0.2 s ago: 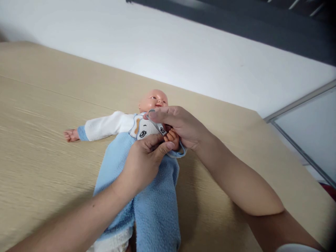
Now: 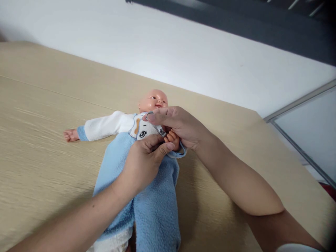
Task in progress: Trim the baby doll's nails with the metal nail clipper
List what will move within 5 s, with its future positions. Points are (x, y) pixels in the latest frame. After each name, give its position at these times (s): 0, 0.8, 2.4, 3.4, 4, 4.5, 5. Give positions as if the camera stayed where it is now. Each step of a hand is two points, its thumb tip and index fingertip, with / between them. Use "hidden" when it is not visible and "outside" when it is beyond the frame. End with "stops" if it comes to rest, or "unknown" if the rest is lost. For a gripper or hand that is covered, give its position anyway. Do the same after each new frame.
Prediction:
baby doll in blue and white outfit: (143, 159) (143, 159) (144, 159) (141, 171) (147, 165) (148, 162) (146, 157)
metal nail clipper: (156, 123) (156, 126) (157, 117) (184, 131) (183, 133) (175, 135) (129, 91)
left hand: (176, 141)/(176, 149) (179, 143)/(178, 149) (178, 143)/(179, 142) outside outside/(133, 206) (124, 132)/(133, 129) (122, 119)/(132, 125)
right hand: (143, 114)/(152, 124) (143, 118)/(152, 126) (151, 100)/(151, 114) (187, 117)/(179, 121) (186, 120)/(178, 125) (176, 124)/(169, 128) (124, 69)/(130, 76)

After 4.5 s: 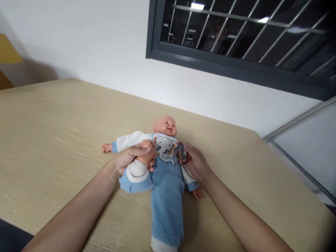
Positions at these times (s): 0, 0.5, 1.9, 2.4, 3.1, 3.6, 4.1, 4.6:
metal nail clipper: (182, 150) (156, 123) (155, 131) stops
left hand: (154, 148)/(155, 146) (153, 140)/(154, 143) (152, 142)/(153, 147) (154, 143)/(154, 147) stops
right hand: (183, 143)/(178, 145) (156, 114)/(155, 114) (155, 120)/(158, 128) (149, 122)/(155, 128) (152, 120)/(158, 133) (150, 121)/(156, 128) (152, 120)/(156, 127) (153, 119)/(157, 134)

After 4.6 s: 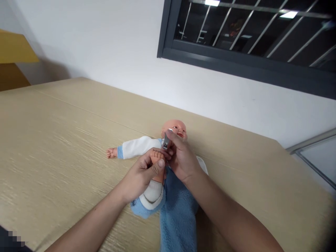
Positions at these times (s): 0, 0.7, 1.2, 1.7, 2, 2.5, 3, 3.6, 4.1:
left hand: (166, 158)/(165, 161) (168, 157)/(160, 165) (167, 157)/(162, 164) (170, 159)/(162, 167) (173, 163)/(164, 168) stops
right hand: (165, 128)/(169, 144) (161, 129)/(167, 145) (162, 129)/(167, 145) (161, 130)/(167, 144) (164, 129)/(170, 138) (162, 134)/(171, 132) (161, 133)/(169, 133) (163, 132)/(172, 133) (163, 131)/(168, 135)

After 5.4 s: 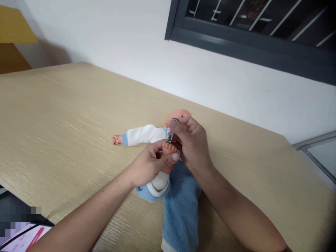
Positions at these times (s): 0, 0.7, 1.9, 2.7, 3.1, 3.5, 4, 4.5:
left hand: (183, 154)/(171, 158) (185, 154)/(172, 158) (189, 161)/(172, 160) (189, 162)/(172, 161) (190, 163)/(173, 162) (191, 165)/(173, 162) (189, 166)/(172, 163) (188, 162)/(176, 159)
right hand: (169, 120)/(173, 123) (169, 119)/(174, 123) (166, 123)/(174, 119) (165, 125)/(170, 118) (159, 130)/(163, 119) (162, 127)/(162, 120) (161, 130)/(160, 121) (170, 120)/(169, 116)

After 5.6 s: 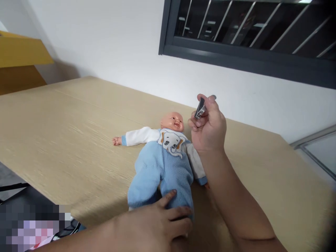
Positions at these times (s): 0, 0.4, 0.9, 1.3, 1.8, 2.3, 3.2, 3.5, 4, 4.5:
baby doll in blue and white outfit: (165, 168) (159, 162) stops
metal nail clipper: (202, 108) (171, 123) (159, 124) (154, 127) stops
left hand: outside/(185, 242) (149, 137)/(154, 137) (145, 139)/(147, 137) (142, 141)/(147, 137) stops
right hand: (210, 93)/(196, 98) (176, 109)/(171, 116) (154, 124)/(162, 114) (151, 126)/(157, 118) (152, 126)/(157, 119) (153, 126)/(158, 120) (155, 126)/(157, 117) stops

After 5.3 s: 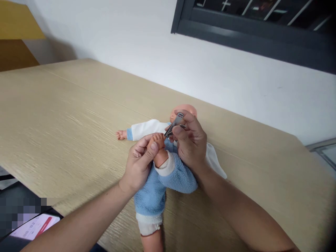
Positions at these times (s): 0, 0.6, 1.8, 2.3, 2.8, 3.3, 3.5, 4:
left hand: (157, 141)/(163, 136) (158, 143)/(160, 136) (160, 147)/(162, 139) (160, 147)/(163, 139) (161, 149)/(163, 140) (164, 150)/(166, 142) stops
right hand: (171, 125)/(173, 112) (174, 124)/(178, 109) (177, 120)/(174, 109) stops

